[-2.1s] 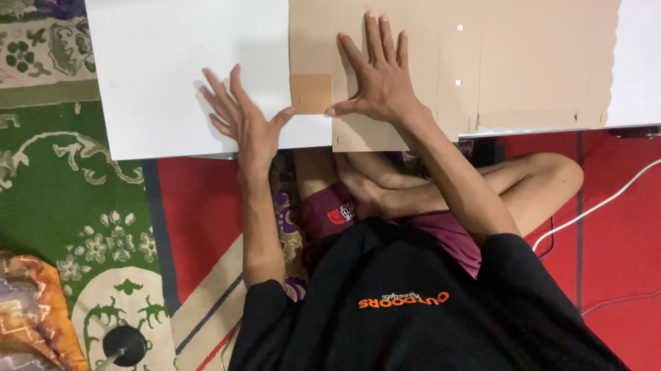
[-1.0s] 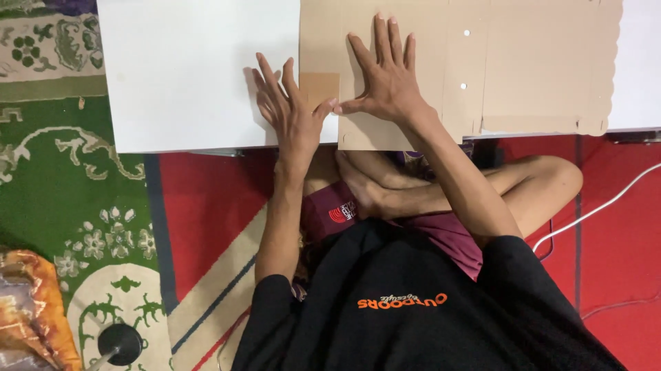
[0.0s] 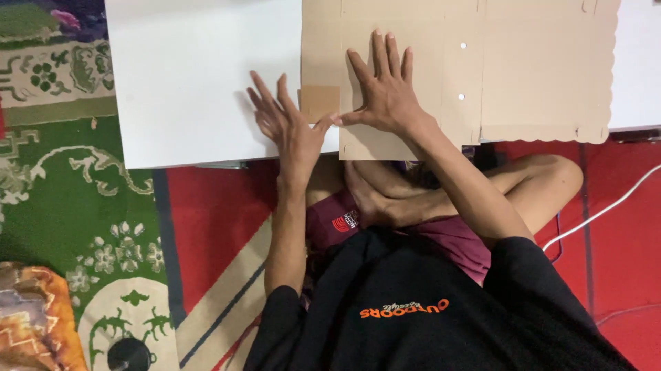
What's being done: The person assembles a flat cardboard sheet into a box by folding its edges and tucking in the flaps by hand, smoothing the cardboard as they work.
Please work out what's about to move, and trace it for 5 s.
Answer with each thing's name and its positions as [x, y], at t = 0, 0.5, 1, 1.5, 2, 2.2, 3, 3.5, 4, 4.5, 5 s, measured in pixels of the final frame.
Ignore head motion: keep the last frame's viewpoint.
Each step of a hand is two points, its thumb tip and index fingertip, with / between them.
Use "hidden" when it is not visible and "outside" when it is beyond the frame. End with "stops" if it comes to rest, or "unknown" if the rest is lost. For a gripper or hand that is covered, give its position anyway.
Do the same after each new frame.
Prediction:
left hand: [341, 116]/[281, 77] [332, 118]/[288, 79] [342, 112]/[300, 74] [312, 109]/[268, 88] [308, 118]/[253, 86] [325, 113]/[280, 85] [338, 117]/[289, 78] [297, 117]/[244, 88] [332, 116]/[286, 81] [336, 120]/[287, 81] [314, 114]/[263, 88]
right hand: [333, 124]/[349, 49] [336, 128]/[337, 53] stops

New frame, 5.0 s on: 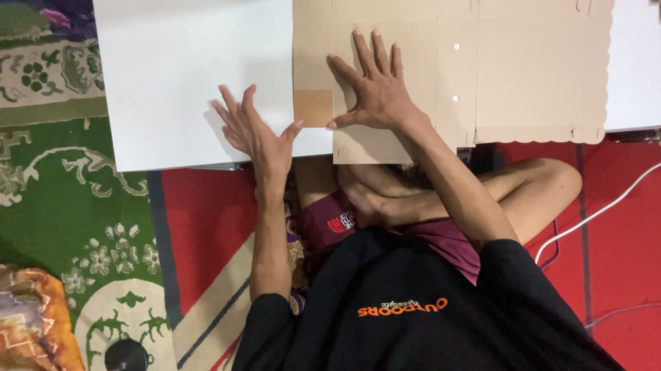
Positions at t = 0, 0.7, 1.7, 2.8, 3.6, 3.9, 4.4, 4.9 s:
left hand: [305, 114]/[253, 87] [300, 120]/[250, 86] [330, 115]/[290, 81] [300, 110]/[263, 87] [327, 117]/[275, 77] [295, 112]/[243, 79] [286, 121]/[247, 87] [292, 121]/[240, 83]

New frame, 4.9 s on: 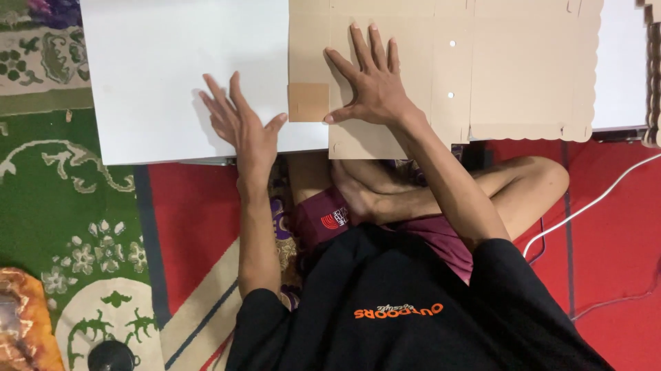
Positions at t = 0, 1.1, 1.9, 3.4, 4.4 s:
left hand: [287, 115]/[234, 74] [312, 119]/[264, 70] [288, 114]/[267, 89] [291, 122]/[292, 111] [293, 124]/[293, 114]
right hand: [324, 122]/[327, 48] [325, 122]/[329, 49] [326, 122]/[328, 47] [301, 123]/[311, 104] [308, 121]/[316, 113]

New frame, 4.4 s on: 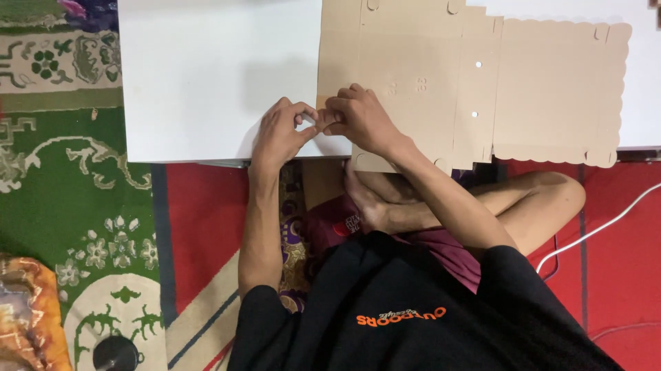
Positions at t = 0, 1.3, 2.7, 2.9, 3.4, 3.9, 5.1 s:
right hand: [329, 130]/[338, 122] [355, 130]/[362, 118] [357, 132]/[362, 121] [342, 126]/[347, 119] [356, 127]/[361, 120] [356, 129]/[366, 120] [360, 129]/[368, 123]

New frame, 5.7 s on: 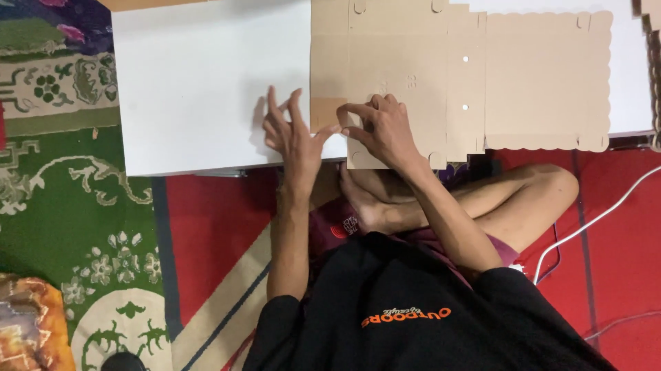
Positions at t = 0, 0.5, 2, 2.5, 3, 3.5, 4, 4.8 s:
left hand: [335, 127]/[298, 92] [342, 123]/[307, 87] [323, 125]/[287, 89] [350, 124]/[308, 82] [314, 118]/[275, 89] [301, 132]/[255, 94] [312, 133]/[267, 94] [351, 131]/[306, 86]
right hand: [343, 131]/[345, 112] [341, 130]/[343, 110] [343, 126]/[344, 101] [344, 129]/[344, 102] [357, 122]/[345, 103] [366, 120]/[346, 106] [366, 119]/[346, 106] [364, 115]/[342, 101]

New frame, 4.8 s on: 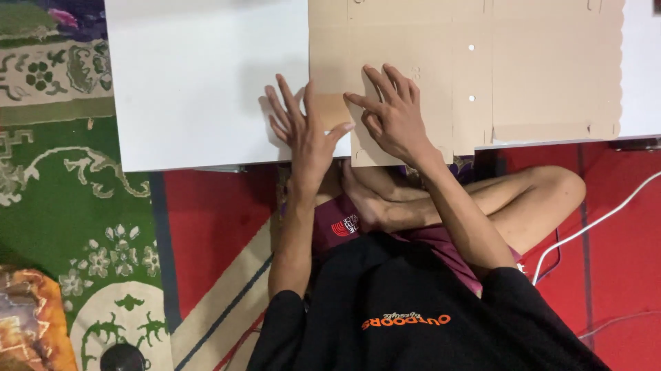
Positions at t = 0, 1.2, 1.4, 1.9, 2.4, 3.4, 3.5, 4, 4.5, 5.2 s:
left hand: [355, 127]/[309, 79] [345, 123]/[297, 77] [301, 118]/[255, 85] [310, 124]/[265, 89] [328, 125]/[278, 85] [350, 122]/[304, 77] [335, 125]/[287, 79] [350, 121]/[312, 80] [321, 114]/[290, 85] [337, 113]/[292, 79]

